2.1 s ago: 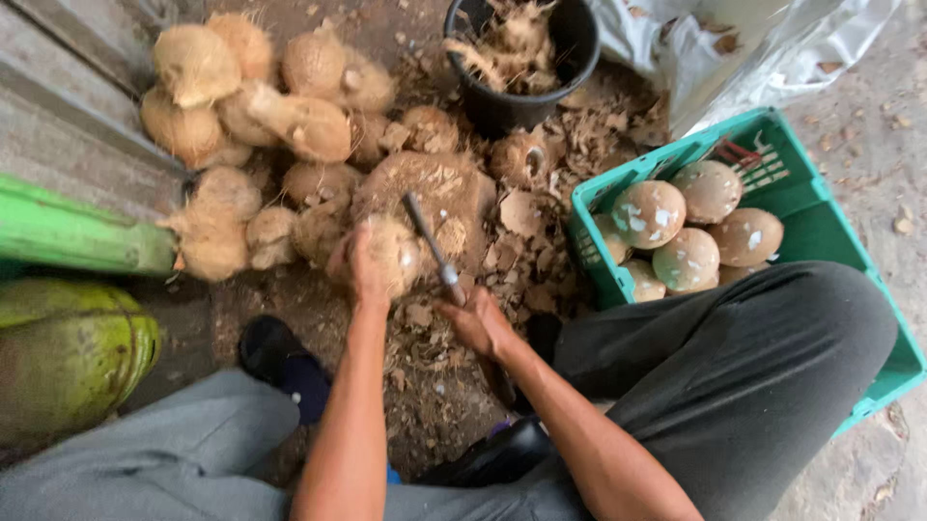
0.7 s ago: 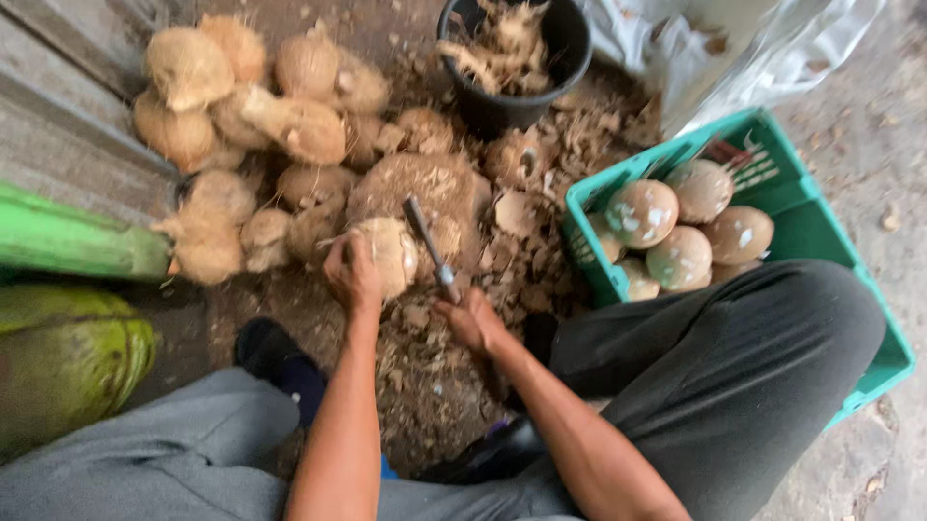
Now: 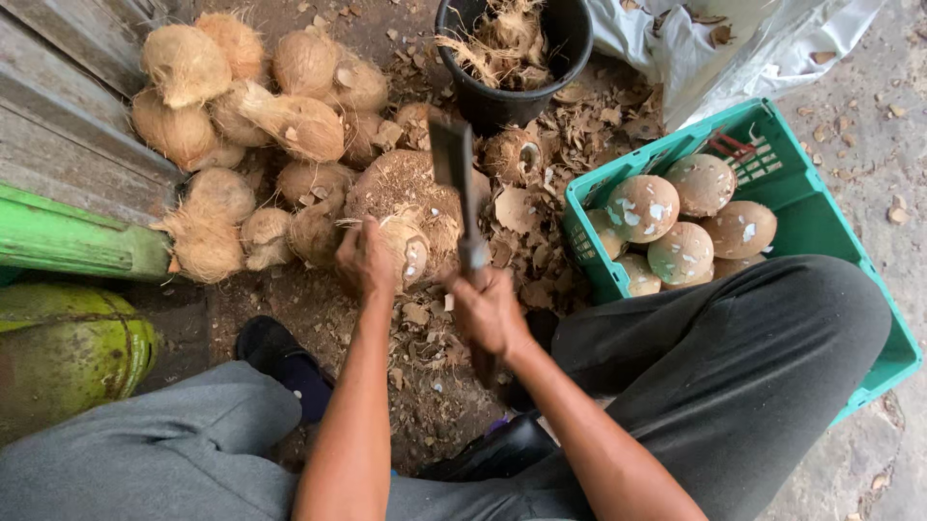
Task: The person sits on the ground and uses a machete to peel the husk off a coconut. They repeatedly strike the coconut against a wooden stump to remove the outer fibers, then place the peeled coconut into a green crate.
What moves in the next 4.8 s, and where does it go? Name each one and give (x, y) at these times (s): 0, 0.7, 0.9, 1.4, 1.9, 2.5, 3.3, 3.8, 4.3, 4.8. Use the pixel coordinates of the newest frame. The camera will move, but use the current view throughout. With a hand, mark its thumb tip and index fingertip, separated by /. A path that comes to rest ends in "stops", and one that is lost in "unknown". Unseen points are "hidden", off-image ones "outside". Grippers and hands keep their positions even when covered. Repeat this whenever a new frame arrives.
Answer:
machete with wooden handle: (472, 234) (471, 234) (440, 261) (448, 255) (467, 228) (493, 230) (451, 252) (447, 258) (458, 249) (414, 267)
partly shelled coconut: (395, 253) (399, 248) (397, 250) (394, 249) (387, 256) (392, 257) (383, 261) (384, 256) (392, 250) (300, 227)
left hand: (363, 221)/(378, 237) (365, 217)/(376, 241) (371, 219)/(382, 230) (395, 225)/(377, 233) (357, 220)/(368, 226) (369, 223)/(371, 226) (371, 232)/(358, 242) (370, 221)/(366, 226) (403, 230)/(384, 235) (259, 208)/(280, 192)
right hand: (444, 274)/(463, 307) (449, 284)/(443, 296) (443, 301)/(454, 315) (438, 294)/(445, 294) (455, 266)/(468, 277) (457, 264)/(469, 292) (442, 288)/(440, 292) (434, 296)/(452, 310) (443, 286)/(463, 304) (425, 301)/(434, 305)

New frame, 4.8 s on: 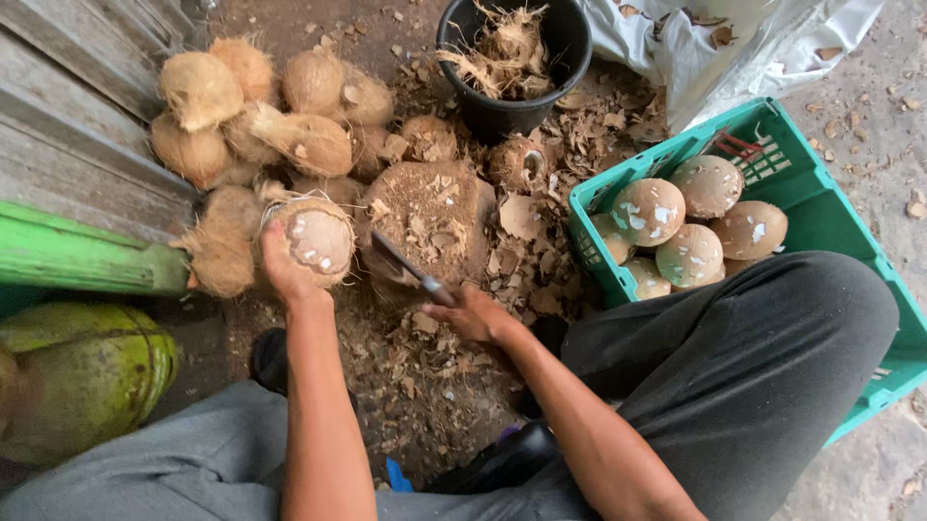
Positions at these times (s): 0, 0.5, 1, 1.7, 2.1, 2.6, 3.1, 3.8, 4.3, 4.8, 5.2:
machete with wooden handle: (423, 278) (441, 233) (508, 223) (476, 260) (459, 269) (457, 262) (453, 270) (509, 228) (446, 274) (459, 268) (475, 235)
partly shelled coconut: (311, 242) (362, 244) (414, 251) (405, 250) (401, 250) (401, 255) (392, 265) (397, 262) (401, 265) (402, 260) (395, 259)
left hand: (272, 225)/(291, 209) (337, 229)/(349, 225) (434, 240)/(402, 232) (393, 221)/(381, 231) (389, 219)/(376, 229) (384, 220)/(383, 229) (383, 237)/(368, 251) (379, 228)/(372, 237) (382, 225)/(389, 246) (381, 225)/(376, 244) (378, 224)/(381, 244)
right hand: (434, 311)/(444, 315) (437, 266)/(446, 277) (495, 261)/(501, 267) (461, 287)/(464, 305) (451, 292)/(442, 294) (445, 291)/(462, 313) (443, 306)/(471, 328) (471, 265)/(480, 295) (452, 302)/(448, 311) (459, 300)/(465, 306) (459, 271)/(478, 296)

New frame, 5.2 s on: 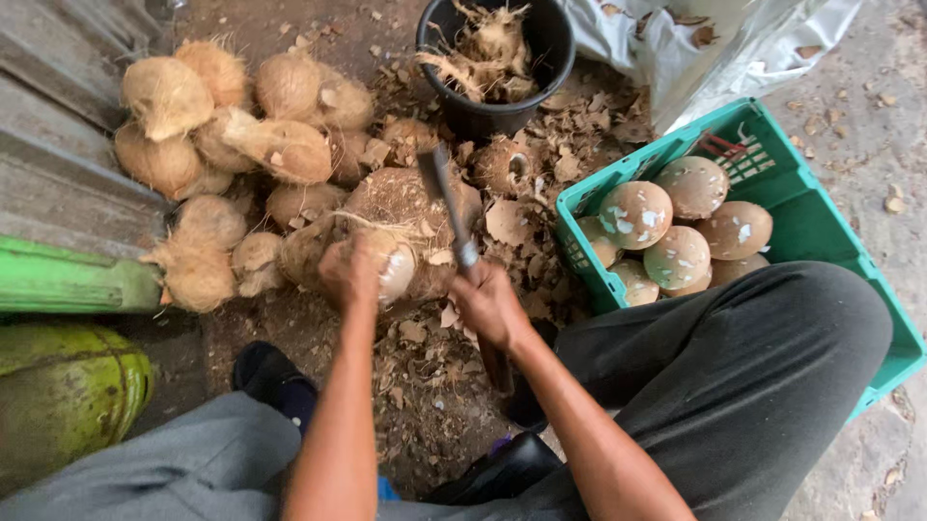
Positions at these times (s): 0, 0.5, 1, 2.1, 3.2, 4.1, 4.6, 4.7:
machete with wooden handle: (461, 240) (464, 243) (446, 259) (451, 261) (436, 270) (447, 259) (487, 238) (477, 260)
left hand: (361, 231)/(365, 251) (364, 235)/(365, 249) (366, 226)/(359, 228) (373, 226)/(370, 232) (366, 224)/(363, 240) (369, 238)/(366, 244) (361, 233)/(370, 251) (361, 229)/(371, 251)
right hand: (446, 277)/(466, 303) (439, 284)/(461, 310) (435, 297)/(445, 303) (437, 295)/(453, 306) (426, 298)/(442, 314) (444, 298)/(459, 303) (458, 279)/(470, 311) (447, 279)/(452, 312)

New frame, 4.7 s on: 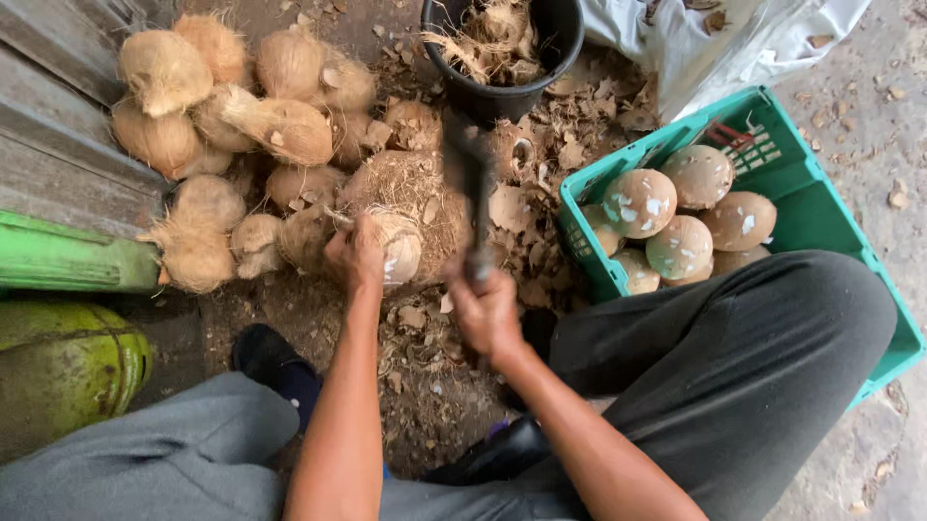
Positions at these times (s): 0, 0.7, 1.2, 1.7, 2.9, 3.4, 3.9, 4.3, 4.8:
machete with wooden handle: (478, 246) (448, 248) (447, 250) (440, 261) (451, 242) (448, 252) (448, 245) (438, 248) (443, 236)
left hand: (361, 213)/(372, 235) (361, 212)/(363, 232) (371, 218)/(379, 241) (374, 225)/(362, 233) (368, 223)/(364, 233) (359, 220)/(359, 232) (360, 205)/(366, 230) (359, 202)/(362, 229) (350, 207)/(343, 223)
right hand: (448, 264)/(452, 297) (439, 283)/(450, 299) (445, 288)/(461, 312) (431, 303)/(449, 313) (439, 281)/(454, 292) (439, 287)/(455, 298) (434, 283)/(443, 302) (431, 288)/(434, 301) (434, 279)/(450, 294)

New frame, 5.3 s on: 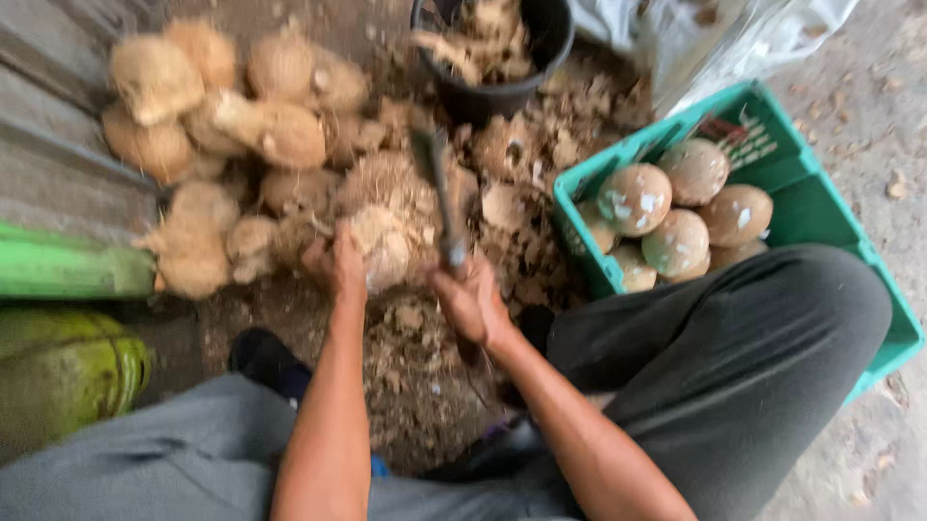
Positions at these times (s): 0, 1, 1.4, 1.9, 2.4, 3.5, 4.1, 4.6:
machete with wooden handle: (450, 237) (431, 261) (444, 260) (464, 225) (436, 262) (450, 261) (421, 269) (425, 277)
partly shelled coconut: (372, 250) (377, 255) (383, 255) (380, 255) (356, 267) (375, 260) (374, 263) (364, 268)
left hand: (340, 228)/(349, 252) (359, 221)/(364, 212) (371, 228)/(358, 234) (364, 224)/(358, 236) (334, 238)/(326, 243) (350, 228)/(356, 239) (347, 224)/(347, 241) (338, 233)/(342, 237)
right hand: (426, 276)/(442, 296) (421, 295)/(435, 308) (436, 302)/(431, 307) (439, 267)/(455, 293) (429, 305)/(442, 304) (430, 284)/(441, 306) (418, 295)/(428, 312) (419, 304)/(427, 276)

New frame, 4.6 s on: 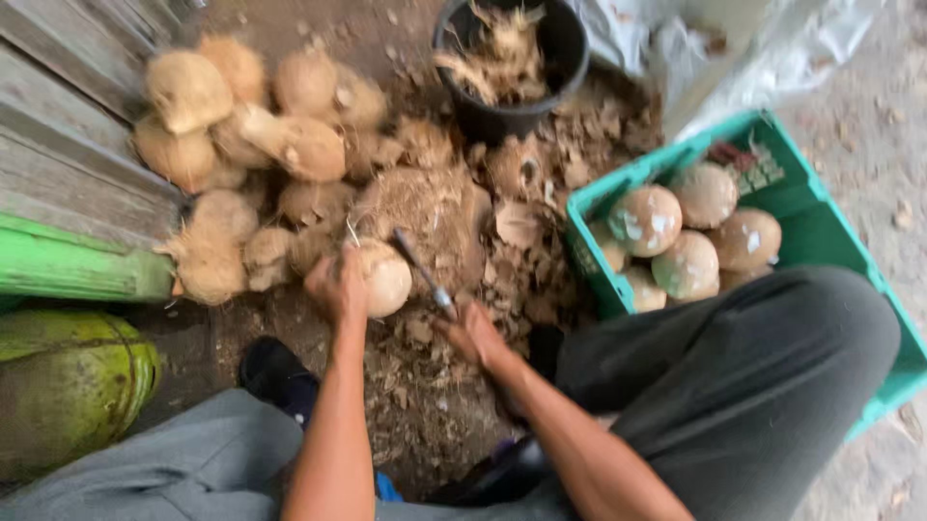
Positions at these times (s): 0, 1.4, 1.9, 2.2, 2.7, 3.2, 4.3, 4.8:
machete with wooden handle: (435, 288) (444, 265) (440, 280) (444, 265) (430, 287) (451, 276) (443, 279) (440, 268)
partly shelled coconut: (375, 278) (391, 263) (380, 268) (380, 271) (386, 273) (386, 273) (387, 260) (384, 261)
left hand: (351, 242)/(355, 247) (366, 230)/(370, 248) (353, 234)/(358, 244) (361, 241)/(365, 254) (363, 237)/(364, 253) (369, 239)/(373, 249) (367, 228)/(368, 250) (360, 215)/(363, 221)
right hand: (428, 315)/(437, 288) (444, 297)/(452, 309) (442, 313)/(457, 317) (438, 300)/(448, 316) (444, 312)/(447, 314) (443, 307)/(459, 319) (434, 314)/(448, 329) (428, 306)/(445, 323)

